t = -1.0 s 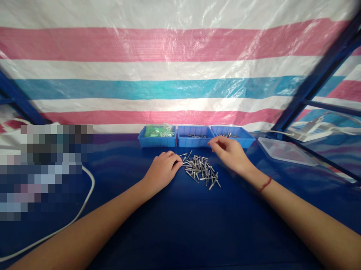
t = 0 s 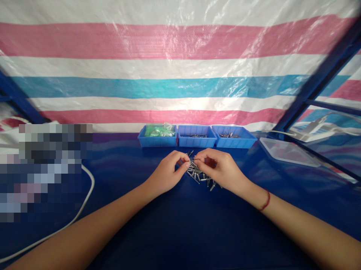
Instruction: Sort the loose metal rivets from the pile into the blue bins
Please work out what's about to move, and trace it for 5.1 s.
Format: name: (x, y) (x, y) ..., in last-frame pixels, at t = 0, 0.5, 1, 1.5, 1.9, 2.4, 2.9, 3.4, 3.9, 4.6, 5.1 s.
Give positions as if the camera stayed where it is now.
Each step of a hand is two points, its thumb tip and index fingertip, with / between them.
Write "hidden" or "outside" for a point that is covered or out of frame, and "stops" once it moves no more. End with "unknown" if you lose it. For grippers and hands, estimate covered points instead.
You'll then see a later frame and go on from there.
silver metal rivet: (192, 160) (188, 160) (190, 161) (229, 135) hidden hidden hidden hidden hidden hidden hidden
silver metal rivet: hidden hidden hidden hidden hidden (192, 160) (191, 160) (197, 157) (219, 130) hidden hidden
right hand: (197, 161)/(197, 165) (198, 163)/(196, 166) (194, 165)/(193, 169) (233, 132)/(232, 135) (204, 154)/(201, 155) (195, 164)/(189, 164) (193, 164)/(190, 165) (198, 159)/(195, 159) (225, 132)/(223, 133) (210, 147)/(207, 148) (196, 162)/(195, 163)

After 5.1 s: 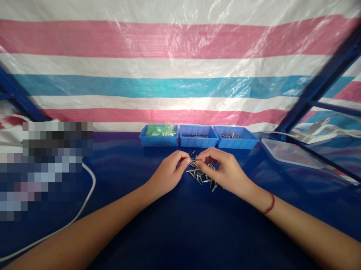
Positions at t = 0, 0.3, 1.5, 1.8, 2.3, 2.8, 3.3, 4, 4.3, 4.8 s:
silver metal rivet: hidden hidden hidden (191, 164) (193, 161) (194, 160) (192, 161) (232, 135) hidden hidden
left hand: (189, 160)/(191, 162) (193, 163)/(194, 159) (190, 169)/(190, 171) (189, 165)/(188, 168) (187, 159)/(189, 162) (194, 163)/(195, 161) (194, 163)/(193, 164) (190, 172)/(196, 169) (192, 171)/(192, 174) (188, 159)/(190, 162)
right hand: (198, 162)/(197, 163) (200, 161)/(199, 163) (237, 130)/(234, 134) (213, 145)/(213, 149) (199, 163)/(198, 164) (201, 163)/(200, 167) (201, 162)/(199, 165) (235, 132)/(233, 135) (231, 134)/(229, 138) (198, 162)/(197, 162)

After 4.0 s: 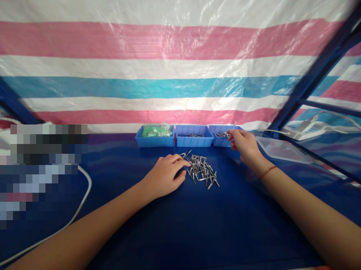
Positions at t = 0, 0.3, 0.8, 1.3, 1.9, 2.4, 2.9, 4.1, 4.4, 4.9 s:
silver metal rivet: hidden hidden (188, 158) (189, 159) (186, 160) (202, 140) (228, 132) hidden hidden hidden
left hand: (185, 171)/(191, 168) (187, 170)/(187, 173) (183, 159)/(185, 161) (189, 163)/(191, 161) (188, 163)/(188, 161) (188, 165)/(188, 161) (184, 166)/(184, 171) (188, 162)/(190, 162) (188, 161)/(189, 162) (188, 161)/(187, 163)
right hand: (229, 131)/(227, 134) (225, 132)/(223, 137) (193, 161)/(191, 161) (195, 161)/(193, 162) (195, 160)/(194, 161) (203, 147)/(203, 152) (229, 130)/(230, 136) (196, 162)/(194, 166) (196, 162)/(194, 165) (192, 166)/(190, 170)

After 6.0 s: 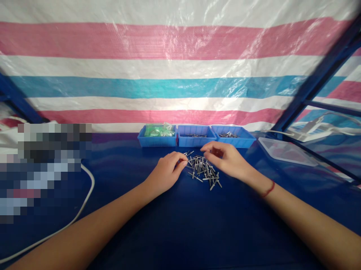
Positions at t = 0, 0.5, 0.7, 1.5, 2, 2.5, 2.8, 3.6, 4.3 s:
silver metal rivet: (187, 160) (193, 159) (193, 159) (190, 160) (231, 130) hidden hidden hidden hidden
left hand: (186, 162)/(188, 163) (191, 161)/(193, 161) (192, 163)/(194, 160) (190, 161)/(189, 161) (190, 172)/(195, 170) (188, 165)/(190, 168) (187, 159)/(188, 162) (187, 159)/(188, 160) (192, 163)/(192, 162)
right hand: (205, 153)/(203, 153) (197, 161)/(196, 163) (198, 161)/(196, 163) (197, 164)/(195, 167) (229, 133)/(228, 138) (209, 146)/(208, 148) (197, 163)/(195, 166) (194, 163)/(192, 165) (201, 156)/(201, 158)

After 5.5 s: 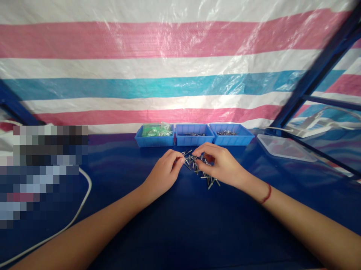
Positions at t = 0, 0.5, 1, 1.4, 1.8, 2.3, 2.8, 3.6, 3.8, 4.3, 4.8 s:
silver metal rivet: (187, 157) (189, 158) (186, 159) (191, 148) hidden hidden hidden hidden hidden hidden hidden
left hand: (183, 159)/(184, 162) (187, 161)/(187, 161) (187, 161)/(188, 162) (187, 162)/(188, 157) (184, 168)/(189, 167) (185, 163)/(186, 166) (188, 163)/(190, 163) (188, 163)/(190, 162) (189, 164)/(190, 164) (186, 163)/(185, 162) (185, 169)/(189, 163)
right hand: (199, 160)/(194, 158) (196, 159)/(195, 161) (195, 160)/(195, 162) (197, 152)/(195, 155) (229, 128)/(229, 132) (193, 162)/(191, 164) (193, 160)/(193, 162) (191, 160)/(191, 161) (191, 161)/(191, 161) (192, 162)/(192, 165) (229, 127)/(231, 134)

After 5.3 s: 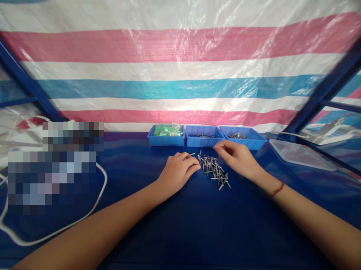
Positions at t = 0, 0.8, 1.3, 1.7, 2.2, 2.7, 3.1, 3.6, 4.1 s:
silver metal rivet: hidden (201, 159) (203, 158) (199, 159) (221, 132) hidden hidden hidden hidden
silver metal rivet: (192, 154) (192, 154) (192, 154) (192, 154) (192, 154) (192, 154) (192, 154) (192, 156) (203, 158)
left hand: (199, 166)/(199, 168) (199, 159)/(199, 160) (202, 162)/(204, 160) (200, 160)/(200, 160) (202, 164)/(205, 157) (202, 170)/(203, 172) (190, 158)/(190, 155) (191, 157)/(190, 158) (196, 158)/(197, 161)
right hand: (215, 147)/(215, 152) (204, 161)/(205, 164) (206, 159)/(207, 160) (207, 158)/(207, 160) (223, 139)/(221, 144) (233, 134)/(231, 140) (217, 147)/(215, 150) (206, 161)/(202, 165) (205, 161)/(200, 162)

